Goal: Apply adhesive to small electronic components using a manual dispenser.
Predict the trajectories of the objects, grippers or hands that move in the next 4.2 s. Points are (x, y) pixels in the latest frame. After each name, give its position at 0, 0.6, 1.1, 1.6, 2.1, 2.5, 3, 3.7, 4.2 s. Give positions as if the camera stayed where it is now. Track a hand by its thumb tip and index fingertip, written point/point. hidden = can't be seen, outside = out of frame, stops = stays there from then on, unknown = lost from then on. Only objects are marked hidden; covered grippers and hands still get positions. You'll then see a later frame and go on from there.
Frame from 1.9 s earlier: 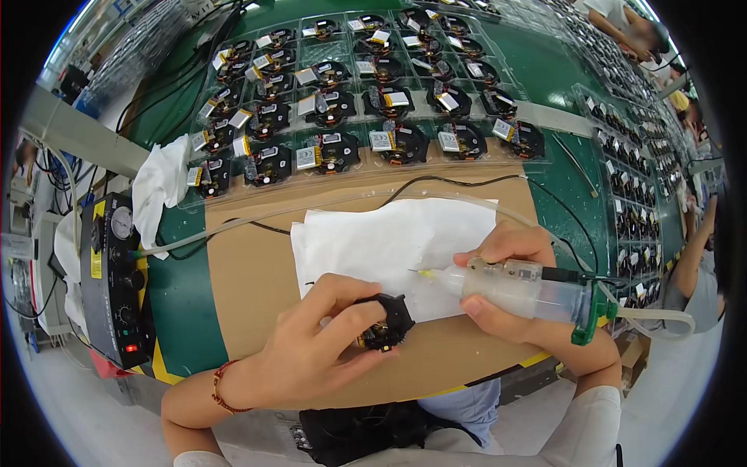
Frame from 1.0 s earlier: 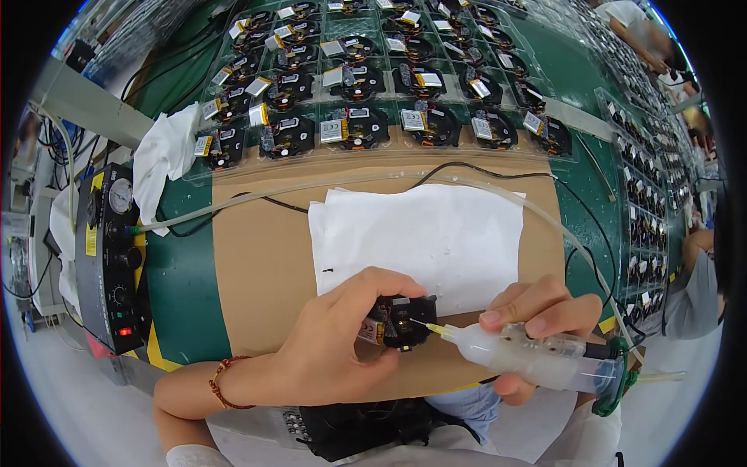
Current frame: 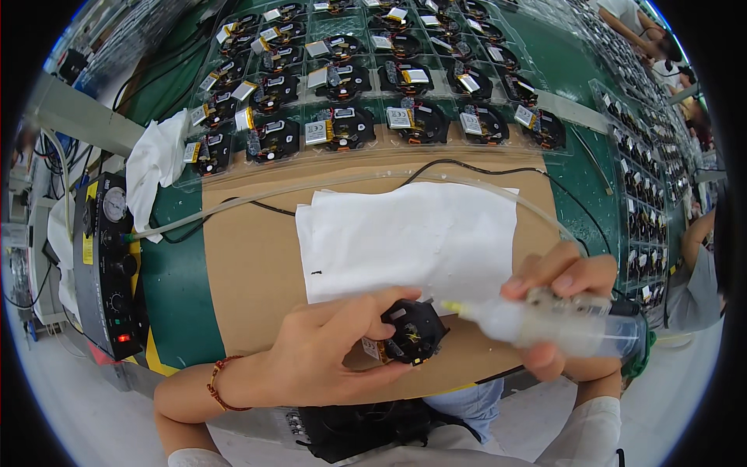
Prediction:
glue dispenser syringe: (551, 325) (512, 369) (484, 403) (487, 403) (487, 402) (486, 399) (483, 400) stops
left hand: (403, 363)/(379, 327) (403, 359)/(409, 304) (408, 356)/(409, 307) unknown
right hand: (502, 373)/(557, 279) (446, 407)/(494, 342) (431, 408)/(468, 383) (429, 409)/(467, 384) (431, 410)/(468, 383) (429, 404)/(467, 380) (431, 401)/(468, 382) stops

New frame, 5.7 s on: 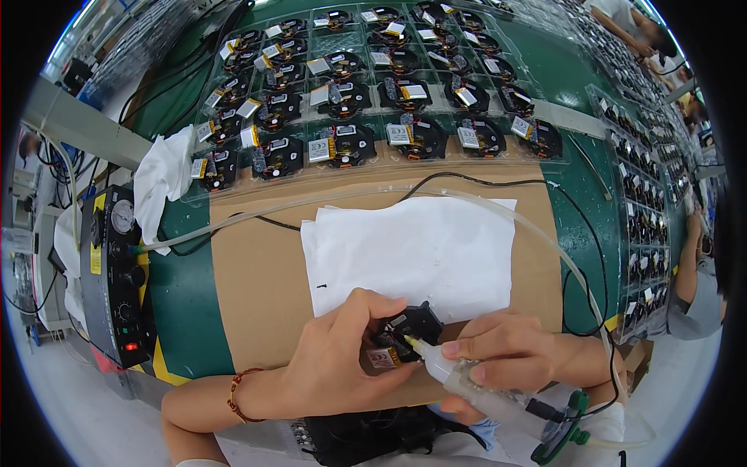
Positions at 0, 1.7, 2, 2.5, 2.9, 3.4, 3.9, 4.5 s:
glue dispenser syringe: (496, 395) (528, 364) (528, 364) (529, 363) (527, 366) (526, 360) (530, 351) (528, 348)
black watch housing with battery: (407, 333) (401, 337) (401, 338) (401, 338) (402, 341) stops
left hand: (413, 363)/(396, 302) (402, 366)/(394, 305) (402, 366)/(397, 304) (402, 367)/(399, 309) (404, 369)/(403, 309) (402, 369)/(412, 314) (397, 373)/(410, 317) (399, 367)/(413, 316)
right hand: (441, 401)/(472, 373) (457, 389)/(505, 327) (456, 387)/(505, 327) (456, 387)/(504, 325) (457, 388)/(505, 326) (458, 388)/(507, 322) (456, 387)/(506, 316) (458, 383)/(496, 312)

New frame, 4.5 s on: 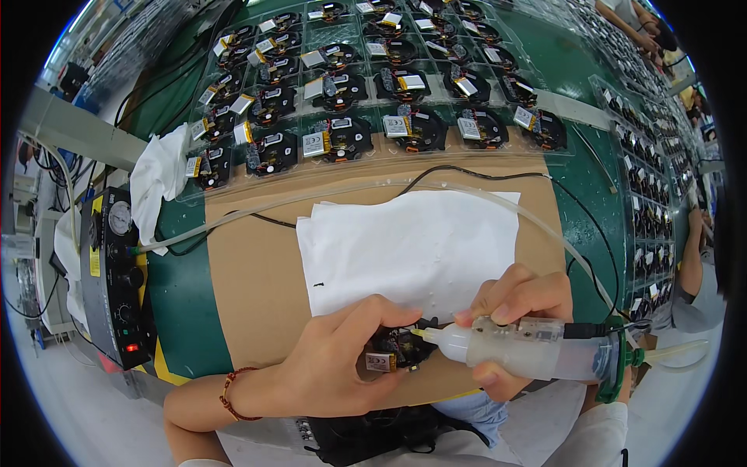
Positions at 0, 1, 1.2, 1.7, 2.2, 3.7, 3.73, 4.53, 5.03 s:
glue dispenser syringe: (531, 349) (547, 348) (546, 357) (527, 393) (505, 395) (505, 396) (509, 393) stops
black watch housing with battery: (402, 346) (403, 334) (399, 323) (390, 324) (389, 325) hidden hidden (391, 325) (391, 325)
left hand: (400, 367)/(413, 315) (410, 366)/(403, 306) (404, 347)/(392, 296) (389, 330)/(373, 298) (378, 337)/(380, 299) unknown
right hand: (458, 385)/(499, 311) (513, 402)/(556, 299) (501, 409)/(561, 316) (473, 425)/(510, 368) (447, 409)/(477, 365) stops

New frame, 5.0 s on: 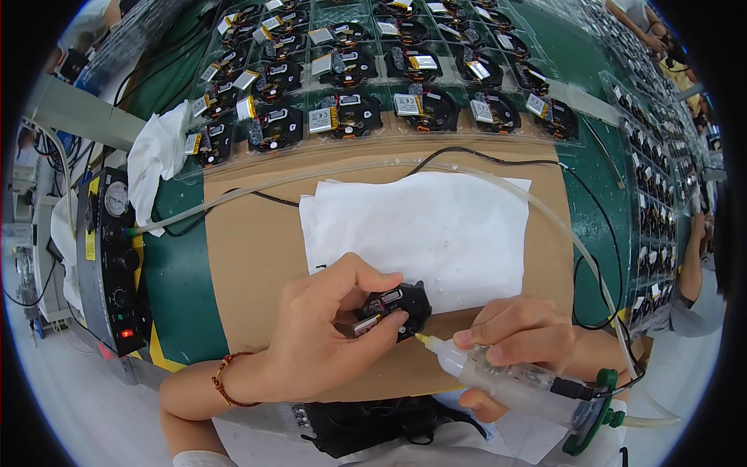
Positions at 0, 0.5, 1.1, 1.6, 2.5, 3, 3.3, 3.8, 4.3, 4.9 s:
glue dispenser syringe: (518, 384) (520, 382) (524, 381) (512, 377) (519, 376) (515, 373) (512, 374) (517, 372) (512, 374) (574, 312)
right hand: (451, 406)/(485, 355) (450, 405)/(483, 356) (466, 403)/(495, 354) (451, 388)/(488, 345) (456, 390)/(490, 348) (454, 386)/(487, 345) (454, 386)/(486, 347) (454, 385)/(492, 341) (451, 386)/(491, 344) (513, 316)/(584, 268)

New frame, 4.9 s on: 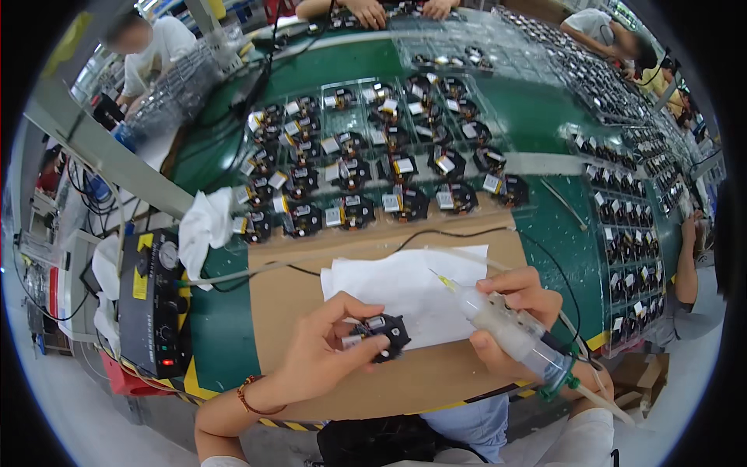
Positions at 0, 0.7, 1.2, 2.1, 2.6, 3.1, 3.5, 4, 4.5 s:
glue dispenser syringe: (511, 333) (493, 325) (488, 330) (486, 324) (452, 324) (443, 333) (449, 329) (475, 315) (478, 328)
black watch housing with battery: (382, 336) (336, 109) (344, 118) stops
left hand: (384, 343)/(382, 316) (333, 133)/(334, 100) (318, 126)/(320, 106) (331, 120)/(322, 115) (306, 292)/(305, 288) (350, 298)/(352, 290) (356, 307)/(362, 298) (353, 303)/(358, 298) (331, 289)/(334, 285)
right hand: (466, 341)/(512, 301) (447, 333)/(480, 292) (442, 332)/(471, 297) (442, 331)/(468, 294) (420, 342)/(431, 294) (416, 348)/(413, 308) (420, 347)/(418, 307) (439, 335)/(440, 290) (452, 341)/(443, 317)

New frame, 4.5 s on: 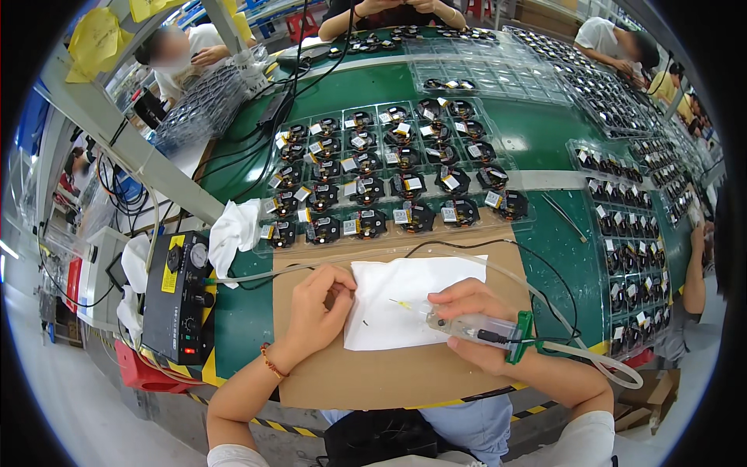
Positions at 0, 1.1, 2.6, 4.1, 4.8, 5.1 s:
black watch housing with battery: (361, 119) (360, 122) (425, 367) (429, 330) (423, 336) (422, 339)
left hand: (348, 292)/(350, 288) (356, 123)/(343, 119) (419, 357)/(435, 345) (419, 329)/(416, 312) (424, 337)/(416, 323) (417, 338)/(415, 320)
right hand: (452, 341)/(443, 316) (437, 336)/(441, 304) (431, 369)/(445, 310) stops

